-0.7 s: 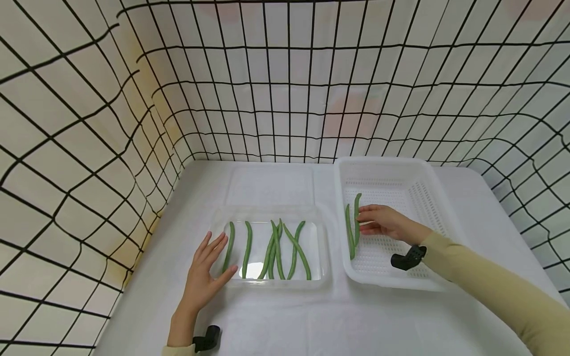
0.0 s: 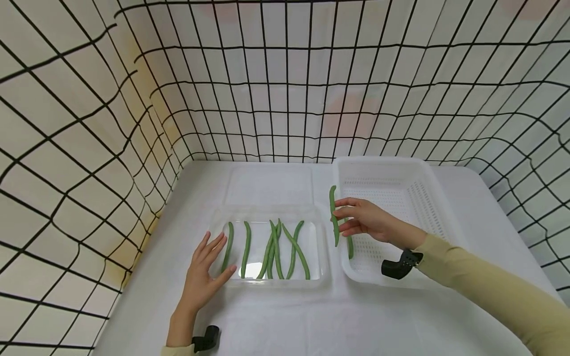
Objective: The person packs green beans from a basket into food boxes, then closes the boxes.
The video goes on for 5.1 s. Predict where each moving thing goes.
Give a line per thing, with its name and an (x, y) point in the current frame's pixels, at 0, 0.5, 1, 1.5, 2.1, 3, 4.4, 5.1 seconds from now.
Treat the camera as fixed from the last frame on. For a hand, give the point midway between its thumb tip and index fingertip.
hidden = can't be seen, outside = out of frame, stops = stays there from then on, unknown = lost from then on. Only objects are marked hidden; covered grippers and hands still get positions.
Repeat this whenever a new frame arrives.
green bean: (334, 216) (302, 225) (283, 251) stops
green bean: (349, 237) (349, 237) (349, 237) (349, 237) (349, 237) (350, 224) (302, 230) (286, 249)
right hand: (337, 211) (309, 222) (327, 213) (364, 205) (357, 219) (351, 217) (308, 226) (312, 230)

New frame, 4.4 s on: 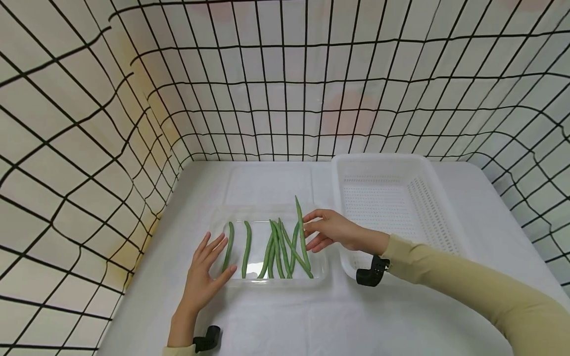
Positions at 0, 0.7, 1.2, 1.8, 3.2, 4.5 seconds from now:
green bean: (301, 229) (286, 249) stops
left hand: (236, 253) (236, 252) (237, 252) (236, 252) (243, 172) unknown
right hand: (308, 225) (312, 229) (314, 238) (329, 240) (302, 167) unknown

